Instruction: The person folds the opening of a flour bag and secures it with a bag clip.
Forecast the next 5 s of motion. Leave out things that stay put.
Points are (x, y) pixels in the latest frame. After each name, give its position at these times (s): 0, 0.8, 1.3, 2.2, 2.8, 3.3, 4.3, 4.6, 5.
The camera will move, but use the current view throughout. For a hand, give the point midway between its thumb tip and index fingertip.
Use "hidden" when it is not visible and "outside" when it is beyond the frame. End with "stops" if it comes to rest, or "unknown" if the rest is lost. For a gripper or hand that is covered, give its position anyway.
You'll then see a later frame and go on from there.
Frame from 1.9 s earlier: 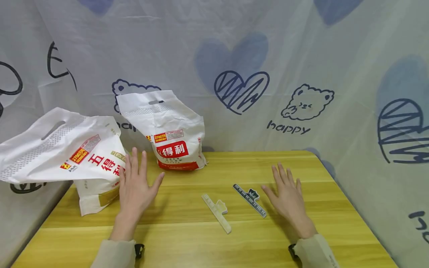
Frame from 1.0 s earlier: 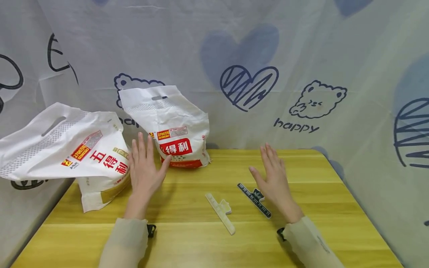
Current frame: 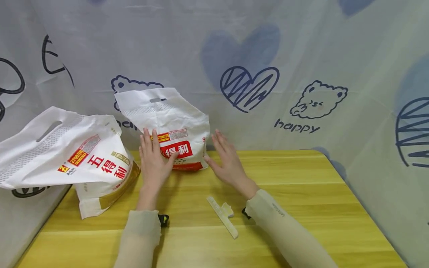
white flour bag with red base: (177, 132) (176, 130) (175, 131) (175, 131) (189, 132) (205, 133) (240, 136) (249, 137) (254, 136)
left hand: (167, 140) (168, 141) (169, 140) (170, 139) (184, 140) (199, 141) (231, 143) (240, 145) (244, 146)
right hand: (208, 145) (192, 140) (191, 141) (191, 142) (204, 143) (219, 144) (252, 148) (261, 148) (266, 148)

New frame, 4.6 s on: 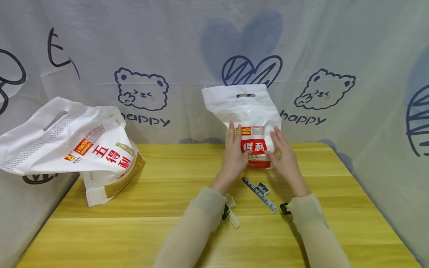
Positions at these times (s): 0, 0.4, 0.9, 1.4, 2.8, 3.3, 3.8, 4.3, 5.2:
left hand: (243, 137) (246, 138) (242, 136) (240, 123) (256, 92) (254, 93) (252, 98) (250, 104) (251, 100)
right hand: (265, 141) (269, 141) (281, 133) (292, 126) (289, 122) (288, 123) (286, 125) (282, 124) (281, 125)

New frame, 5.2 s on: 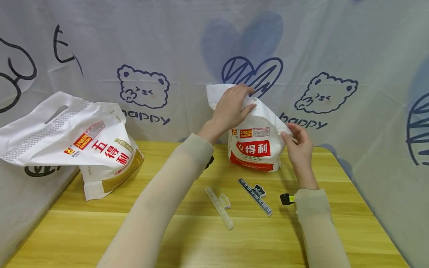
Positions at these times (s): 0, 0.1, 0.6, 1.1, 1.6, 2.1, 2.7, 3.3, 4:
right hand: (281, 127) (281, 128) (281, 128) (282, 129) (285, 127) (282, 135) (265, 162) (255, 182) (253, 186)

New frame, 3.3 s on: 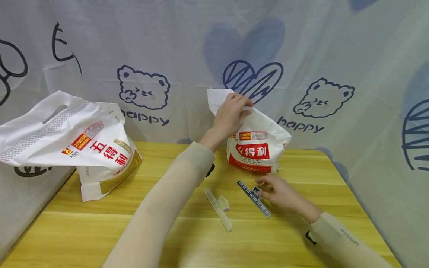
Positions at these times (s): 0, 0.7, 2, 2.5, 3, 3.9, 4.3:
black bag clip: (254, 198) (254, 197) (257, 193) (260, 181) (267, 166) (283, 140) (285, 130)
right hand: (254, 184) (251, 188) (254, 182) (260, 172) (270, 159) (286, 136) (288, 127)

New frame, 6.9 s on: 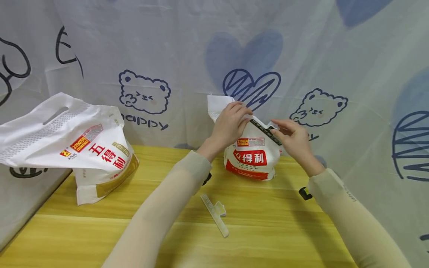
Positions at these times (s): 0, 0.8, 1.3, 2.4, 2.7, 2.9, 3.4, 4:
left hand: (247, 117) (225, 121) (198, 129) (129, 147) (114, 148) (98, 153) (91, 159) (92, 161)
right hand: (267, 126) (272, 124) (258, 140) (199, 155) (180, 155) (172, 152) (152, 146) (130, 146)

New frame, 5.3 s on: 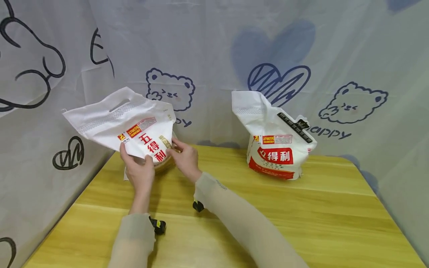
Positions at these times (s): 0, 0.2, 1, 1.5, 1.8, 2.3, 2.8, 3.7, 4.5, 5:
white flour bag with gold base: (139, 133) (149, 131) (182, 131) (196, 132) (201, 133) (204, 134) stops
left hand: (138, 149) (144, 147) (170, 144) (183, 145) (188, 145) (189, 146) (187, 145) (189, 106) (204, 97) (202, 100)
right hand: (171, 142) (177, 140) (204, 144) (217, 148) (222, 150) (226, 150) (237, 140) (234, 122) (231, 125) (231, 125)

